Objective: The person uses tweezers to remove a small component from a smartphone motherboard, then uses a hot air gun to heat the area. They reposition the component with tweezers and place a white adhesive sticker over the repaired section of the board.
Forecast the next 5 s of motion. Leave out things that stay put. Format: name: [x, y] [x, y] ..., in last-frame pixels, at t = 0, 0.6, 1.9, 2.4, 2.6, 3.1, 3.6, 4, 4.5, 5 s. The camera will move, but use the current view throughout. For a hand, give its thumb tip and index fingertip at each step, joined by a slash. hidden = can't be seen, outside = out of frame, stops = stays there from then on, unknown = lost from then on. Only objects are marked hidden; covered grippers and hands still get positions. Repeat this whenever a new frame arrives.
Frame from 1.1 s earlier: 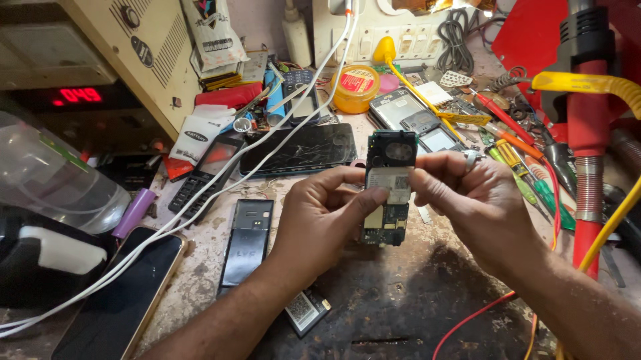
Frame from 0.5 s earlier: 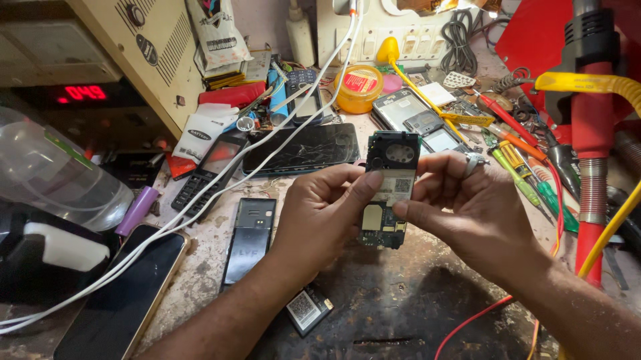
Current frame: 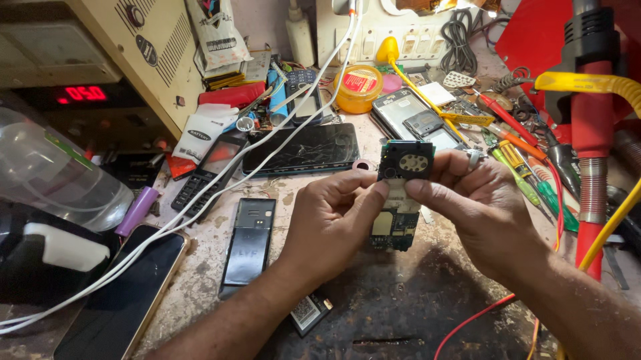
phone circuit board with screen: [400, 195] [406, 185] [404, 186] [406, 194] [461, 150] [368, 196] [367, 195] [326, 154] [379, 194] [430, 182]
black plastic phone midframe: [430, 129] [430, 129] [430, 129] [430, 129] [430, 129] [430, 129] [441, 142] [378, 231] [375, 255] [375, 255]
left hand: [386, 188]/[394, 190] [389, 190]/[396, 180] [379, 186]/[380, 142] [364, 176]/[367, 174] [328, 158]/[325, 157] [364, 184]/[343, 154] [347, 181]/[353, 134] [296, 140]/[294, 92] [381, 211]/[366, 156] [346, 190]/[336, 163]
right hand: [414, 190]/[409, 176] [422, 182]/[418, 161] [428, 192]/[406, 158] [410, 207]/[421, 187] [451, 158]/[463, 147] [413, 199]/[427, 168] [451, 169]/[469, 146] [403, 219]/[392, 210] [398, 236]/[395, 189] [448, 184]/[416, 163]

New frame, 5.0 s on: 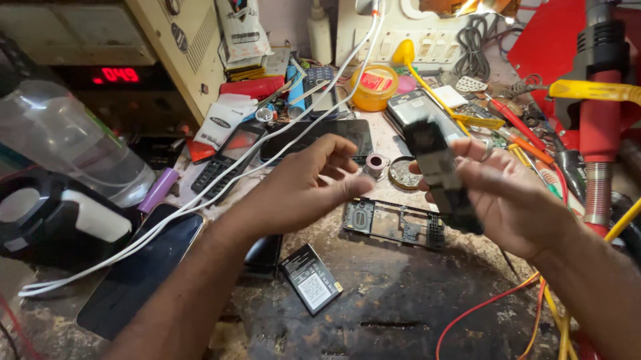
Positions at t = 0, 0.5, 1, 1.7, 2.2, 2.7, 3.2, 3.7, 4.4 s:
phone circuit board with screen: [441, 175] [391, 217] [393, 222] [399, 229] [400, 151] [330, 125] [300, 143] [351, 173] [361, 173]
black plastic phone midframe: [393, 224] [393, 224] [393, 224] [395, 251] [403, 147] [323, 131] [294, 141] [347, 172] [370, 185]
flat phone battery with label: [309, 278] [309, 278] [309, 278] [309, 278] [309, 278] [309, 278] [334, 271] [415, 155] [374, 197]
left hand: [362, 178]/[352, 154] [354, 250]/[365, 162] [365, 251]/[376, 188] [376, 244]/[376, 223] [386, 175]/[376, 153] [332, 125]/[334, 129] [282, 110]/[316, 130] [334, 141]/[365, 156] [348, 155]/[381, 173]
right hand: [459, 176]/[428, 158] [394, 242]/[392, 191] [413, 233]/[407, 195] [431, 202]/[415, 191] [417, 183]/[415, 161] [376, 230]/[386, 182] [346, 287]/[342, 246] [439, 134]/[417, 136] [381, 193]/[385, 165]

